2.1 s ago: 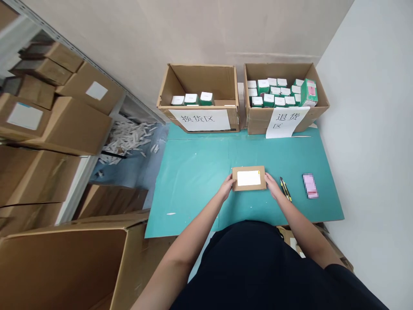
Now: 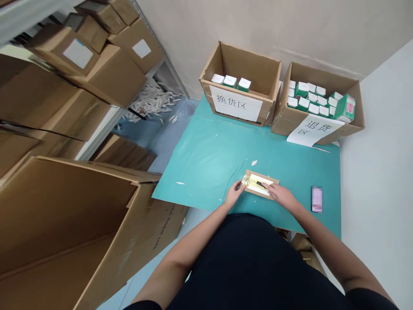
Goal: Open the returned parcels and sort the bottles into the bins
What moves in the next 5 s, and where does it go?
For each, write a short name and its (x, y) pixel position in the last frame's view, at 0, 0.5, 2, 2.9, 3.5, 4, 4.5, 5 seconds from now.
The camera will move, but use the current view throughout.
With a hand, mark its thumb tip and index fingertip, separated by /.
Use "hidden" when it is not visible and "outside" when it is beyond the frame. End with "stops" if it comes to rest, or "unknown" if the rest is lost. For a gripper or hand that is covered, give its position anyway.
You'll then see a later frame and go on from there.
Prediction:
yellow and black utility knife: (264, 186) (259, 183) (261, 183) (287, 195) (291, 201) (295, 204) (287, 206) (288, 206)
left hand: (245, 185)/(244, 180) (246, 184)/(244, 179) (245, 184)/(244, 179) (244, 183)/(243, 179) (245, 184)/(244, 180) (252, 191)/(250, 175) (254, 198)/(263, 180) (255, 190)/(262, 178)
right hand: (269, 192)/(261, 184) (266, 187)/(256, 182) (271, 188)/(258, 183) (302, 200)/(284, 194) (307, 208)/(290, 200) (296, 212)/(295, 201) (285, 211)/(285, 201) (286, 210)/(286, 200)

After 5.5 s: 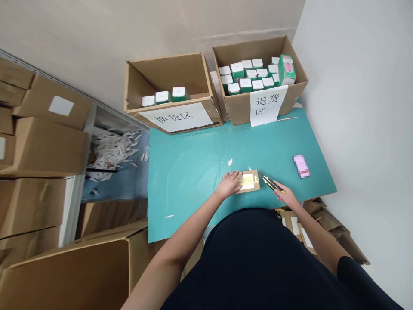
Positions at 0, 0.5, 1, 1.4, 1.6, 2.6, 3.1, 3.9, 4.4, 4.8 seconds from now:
yellow and black utility knife: (274, 185) (273, 186) (271, 184) (271, 184) (271, 184) (271, 188) (270, 185) (272, 188) (270, 194) (272, 197)
right hand: (274, 190)/(272, 181) (273, 191)/(272, 181) (273, 190)/(271, 180) (272, 189)/(271, 180) (272, 189)/(272, 180) (273, 193)/(272, 184) (271, 189)/(271, 181) (274, 194)/(271, 184) (272, 201)/(271, 191) (274, 203)/(274, 194)

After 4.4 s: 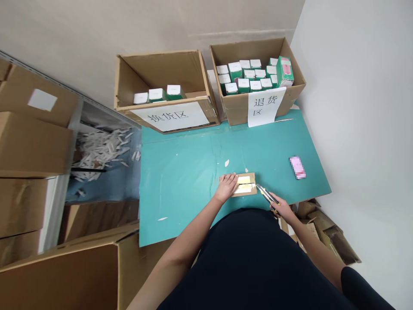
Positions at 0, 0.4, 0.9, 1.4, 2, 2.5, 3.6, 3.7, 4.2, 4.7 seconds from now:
yellow and black utility knife: (267, 195) (270, 200) (260, 183) (249, 166) (257, 176) (259, 175) (265, 192) (264, 191) (258, 192) (253, 196)
left hand: (237, 183)/(239, 177) (237, 183)/(239, 176) (236, 184)/(235, 175) (228, 175)/(227, 167) (227, 178)/(222, 168) (237, 186)/(240, 174) (238, 183)/(240, 176) stops
right hand: (269, 203)/(268, 193) (271, 205)/(271, 196) (259, 182)/(259, 183) (251, 166)/(253, 166) (258, 177)/(260, 177) (261, 175)/(261, 173) (267, 196)/(263, 185) (266, 196)/(263, 186) (263, 200)/(259, 187) (264, 201)/(259, 188)

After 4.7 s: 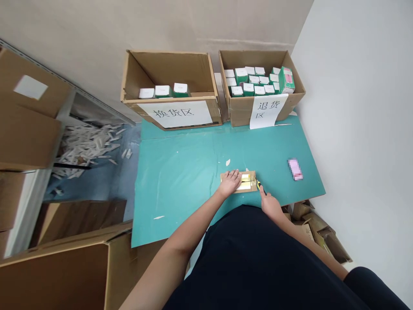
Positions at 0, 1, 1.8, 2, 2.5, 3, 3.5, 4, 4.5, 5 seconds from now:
yellow and black utility knife: (261, 189) (265, 195) (274, 174) stops
left hand: (240, 181)/(242, 174) (239, 182)/(242, 175) (233, 195)/(237, 189) (233, 194)/(238, 188) (234, 193)/(238, 189) (235, 192)/(238, 188) (234, 193)/(237, 185) (233, 194)/(237, 192) (238, 195)/(240, 188) (240, 190)/(239, 174)
right hand: (265, 199)/(260, 187) (269, 202)/(266, 192) (274, 178)/(277, 176) (262, 177)/(261, 169) (246, 182)/(239, 174) (245, 175)/(238, 171) (235, 174)/(234, 174) (234, 169)/(234, 165) (245, 175)/(243, 176) (251, 179)/(243, 172)

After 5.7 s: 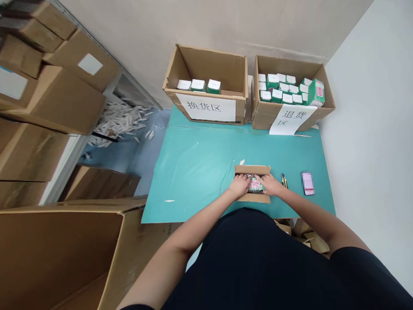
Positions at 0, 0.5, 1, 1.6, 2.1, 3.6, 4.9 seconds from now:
small cardboard parcel: (252, 184) (255, 184) (260, 182) (264, 181) (269, 179) (258, 182) (258, 182)
green and white product carton: (255, 184) (257, 184) (259, 184) (263, 184) (264, 184) (259, 185) (250, 206)
left hand: (249, 188)/(251, 178) (248, 183)/(249, 180) (251, 179)/(251, 178) (256, 190)/(261, 178) (254, 190)/(259, 182) (247, 192)/(252, 177) (252, 215)/(241, 195)
right hand: (264, 190)/(255, 175) (265, 190)/(256, 180) (264, 190)/(258, 177) (264, 191)/(260, 175) (271, 178)/(265, 175) (264, 193)/(263, 179) (253, 219)/(256, 199)

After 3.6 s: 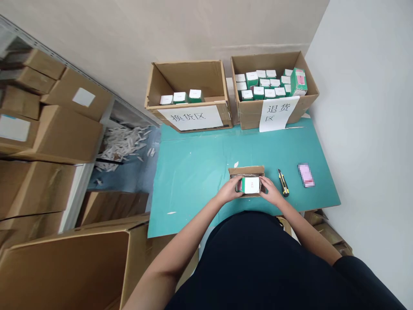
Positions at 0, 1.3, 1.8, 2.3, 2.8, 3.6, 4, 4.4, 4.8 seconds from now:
green and white product carton: (250, 185) (239, 204) (246, 209) (245, 191) (243, 192) (245, 195) stops
left hand: (242, 193)/(245, 178) (245, 216)/(232, 197) (244, 221)/(241, 202) (244, 200)/(241, 184) (243, 202)/(241, 184) (247, 199)/(244, 188) stops
right hand: (259, 191)/(257, 177) (247, 220)/(248, 200) (251, 204)/(249, 198) (248, 191)/(245, 186) (251, 201)/(243, 186) (250, 191)/(250, 192) (247, 198)/(242, 193) (247, 196)/(247, 193) (254, 194)/(247, 189)

